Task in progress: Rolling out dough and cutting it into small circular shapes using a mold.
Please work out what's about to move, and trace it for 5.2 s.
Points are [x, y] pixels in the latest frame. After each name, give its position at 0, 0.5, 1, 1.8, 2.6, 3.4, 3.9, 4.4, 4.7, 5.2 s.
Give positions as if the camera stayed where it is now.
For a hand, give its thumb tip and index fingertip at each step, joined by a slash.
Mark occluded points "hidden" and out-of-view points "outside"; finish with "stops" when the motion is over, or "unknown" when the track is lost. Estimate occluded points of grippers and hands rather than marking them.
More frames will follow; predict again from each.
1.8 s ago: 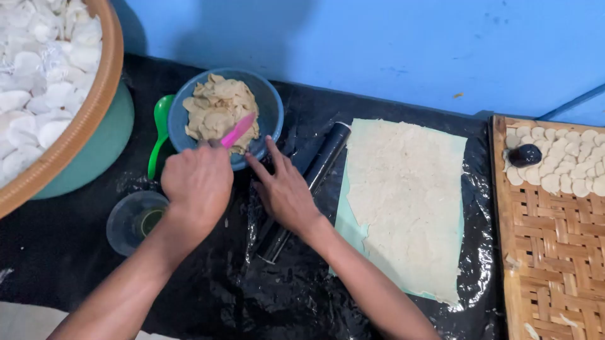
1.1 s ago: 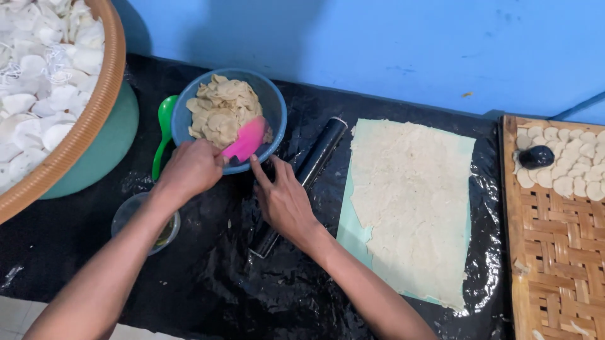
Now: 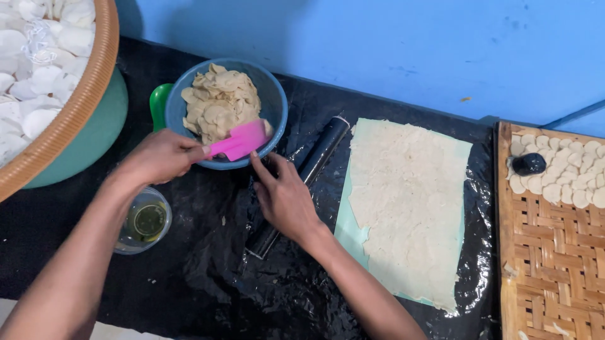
pink spatula: [227, 145] [236, 153] [236, 132] [233, 140] stops
black rolling pin: [302, 181] [302, 181] [302, 181] [322, 168] [340, 182] [343, 160] [344, 180] [344, 213] [342, 222] [358, 188]
small lump of dough: [267, 127] [299, 129] [367, 188] [347, 191] hidden hidden hidden hidden hidden hidden
left hand: [204, 152]/[200, 158] [211, 163]/[209, 161] [258, 161]/[251, 139] [314, 187]/[314, 157] [343, 200]/[335, 163] [336, 174]/[335, 148] [348, 207]/[329, 157] [333, 253]/[327, 216] [320, 233]/[324, 205] [343, 202]/[337, 161]
right hand: [257, 186]/[252, 152] [296, 135]/[300, 119] [368, 191]/[374, 182] [349, 211]/[345, 192] [369, 188]/[381, 159] [386, 119]/[402, 105] [371, 171]/[391, 144] [371, 246]/[391, 212] [372, 249]/[391, 223] [369, 197]/[385, 168]

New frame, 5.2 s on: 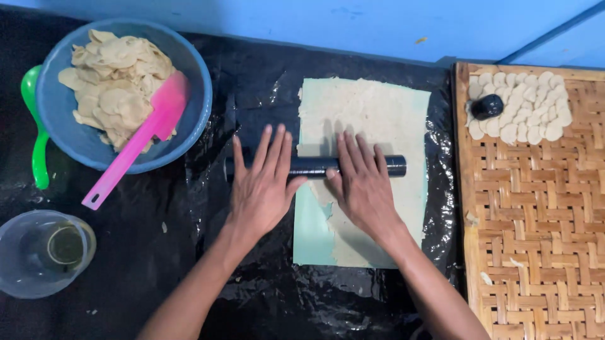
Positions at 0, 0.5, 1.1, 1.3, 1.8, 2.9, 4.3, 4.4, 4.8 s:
pink spatula: [142, 138] [142, 138] [142, 138] [142, 138] [142, 138] [142, 138] [145, 123] [120, 129] [95, 151]
black rolling pin: [315, 167] [313, 131] [312, 115] [311, 116] [311, 118] [314, 138] [202, 181] stops
left hand: [301, 182]/[287, 137] [305, 91]/[278, 56] [298, 102]/[297, 100] [297, 101]/[296, 98] [297, 131]/[294, 101] [304, 118]/[287, 85] [125, 134]/[122, 134] [101, 141]/[97, 130] [73, 180]/[74, 175]
right hand: [330, 173]/[342, 136] [335, 92]/[348, 61] [311, 156]/[295, 148] [312, 154]/[300, 145] [320, 154]/[311, 140] [334, 116]/[343, 85] [202, 135]/[190, 110] [201, 134]/[188, 110] [208, 142]/[191, 110]

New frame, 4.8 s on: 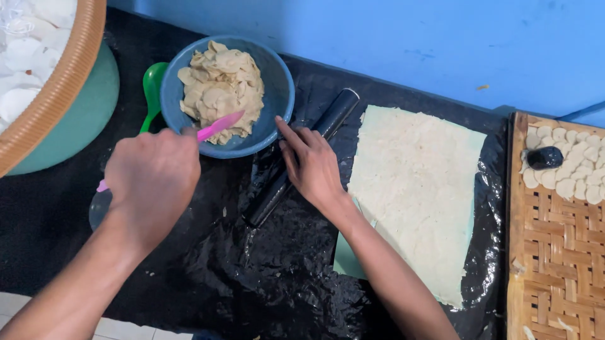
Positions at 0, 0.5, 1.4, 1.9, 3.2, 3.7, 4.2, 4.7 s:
pink spatula: [203, 133] [228, 127] [217, 133] [219, 137] [209, 141] stops
black rolling pin: [291, 169] [291, 169] [291, 169] [291, 169] [323, 143] [323, 148] [337, 148] [396, 194]
green sheet with rolled dough: [413, 198] [413, 198] [413, 198] [413, 198] [413, 198] [413, 198] [417, 186] [406, 183]
small lump of dough: hidden hidden hidden [261, 135] [373, 207] [375, 219] [391, 212] [391, 212]
left hand: [183, 152]/[183, 148] [216, 134]/[209, 144] [198, 140]/[197, 147] [214, 135]/[196, 144] [304, 183]/[292, 154] [299, 186]/[289, 150] [310, 175]/[307, 142] [355, 191]/[383, 182]
right hand: [284, 147]/[279, 118] [279, 149]/[279, 118] [273, 166]/[281, 122] [276, 169]/[280, 125] [378, 214]/[380, 208] [379, 234]/[382, 218] [374, 277]/[372, 265] [439, 203]/[445, 192]

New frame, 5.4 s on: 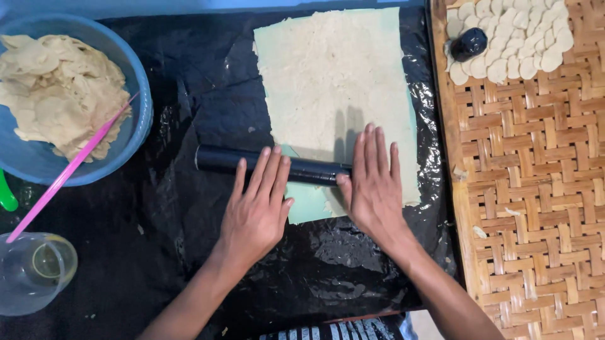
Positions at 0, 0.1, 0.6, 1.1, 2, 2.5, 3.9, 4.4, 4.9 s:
black rolling pin: [295, 169] [294, 176] [285, 229] [249, 222] [275, 241] [265, 209] [250, 210] [254, 198] [235, 171]
green sheet with rolled dough: [338, 113] [338, 113] [338, 113] [329, 158] stops
left hand: [292, 199]/[285, 156] [289, 211]/[282, 170] [283, 245]/[281, 211] [260, 251]/[235, 234] [283, 256]/[271, 221] [277, 210]/[238, 181] [264, 226]/[238, 196] [264, 213]/[237, 183] [225, 153]/[181, 127]
right hand: [339, 171]/[367, 131] [337, 185]/[361, 144] [334, 242]/[345, 202] [401, 136]/[402, 131] [348, 209]/[357, 174] [279, 177]/[268, 138] [252, 99]/[242, 81] [278, 180]/[265, 148] [234, 124]/[213, 85]

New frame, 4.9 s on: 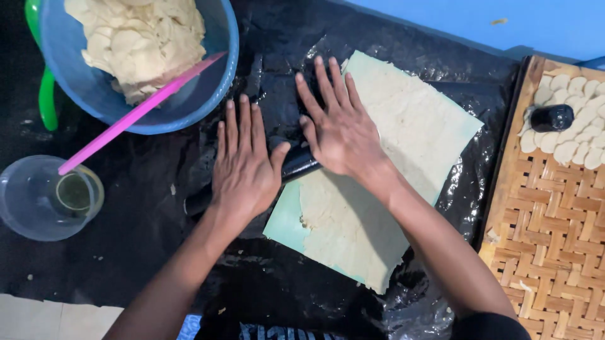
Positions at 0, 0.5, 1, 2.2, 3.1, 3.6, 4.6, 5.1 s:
pink spatula: [140, 112] [140, 112] [140, 112] [140, 112] [140, 112] [140, 112] [140, 112] [257, 195]
black rolling pin: [287, 165] [280, 171] [294, 203] [290, 202] [267, 198] [260, 208] [219, 165] [219, 165]
green sheet with rolled dough: [373, 175] [373, 175] [373, 175] [373, 175] [373, 175] [373, 175] [389, 192] [382, 180]
left hand: [287, 145]/[253, 105] [288, 186]/[275, 147] [300, 222]/[286, 184] [295, 227]/[276, 201] [254, 225]/[237, 192] [251, 229]/[242, 201] [180, 154]/[139, 128] [250, 240]/[238, 240]
right hand: [305, 120]/[299, 75] [308, 55]/[314, 26] [316, 190]/[318, 151] [300, 203]/[296, 165] [278, 268]/[282, 228] [259, 190]/[260, 149] [292, 259]/[270, 232] [307, 274]/[281, 238]

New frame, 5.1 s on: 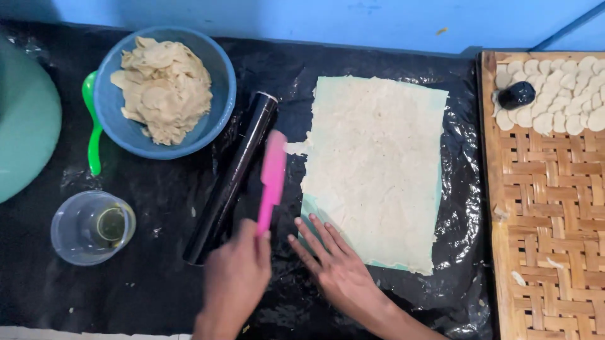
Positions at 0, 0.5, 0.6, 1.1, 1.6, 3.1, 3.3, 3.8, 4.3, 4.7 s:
pink spatula: [268, 200] [292, 180] [292, 179] [262, 197] [279, 175] [276, 190] [269, 189] [275, 191] [233, 166] [198, 169]
green sheet with rolled dough: [373, 172] [373, 172] [373, 172] [373, 172] [373, 172] [373, 172] [373, 172] [373, 172] [378, 163] [385, 153]
trimmed scrap of dough: [297, 148] [297, 148] [297, 148] [289, 141] [299, 136] [334, 222] [334, 222] [334, 222] hidden hidden
tiny bit of dough: hidden hidden hidden hidden hidden [301, 112] [296, 122] [302, 186] [316, 181] [316, 181]
left hand: [265, 234]/[255, 237] [289, 210]/[279, 213] [289, 205]/[278, 210] [262, 217]/[255, 231] [279, 195]/[274, 209] [272, 221]/[275, 232] [268, 220]/[272, 232] [273, 222]/[275, 233] [224, 196]/[222, 182] [176, 190]/[177, 182]
right hand: [322, 266]/[293, 232] [318, 273]/[301, 236] [319, 276]/[302, 239] [315, 266]/[306, 230] [319, 252]/[315, 218] [313, 112]/[315, 109] [316, 124]/[309, 121] [316, 194]/[318, 189] [307, 258]/[299, 230] [333, 249]/[322, 229]

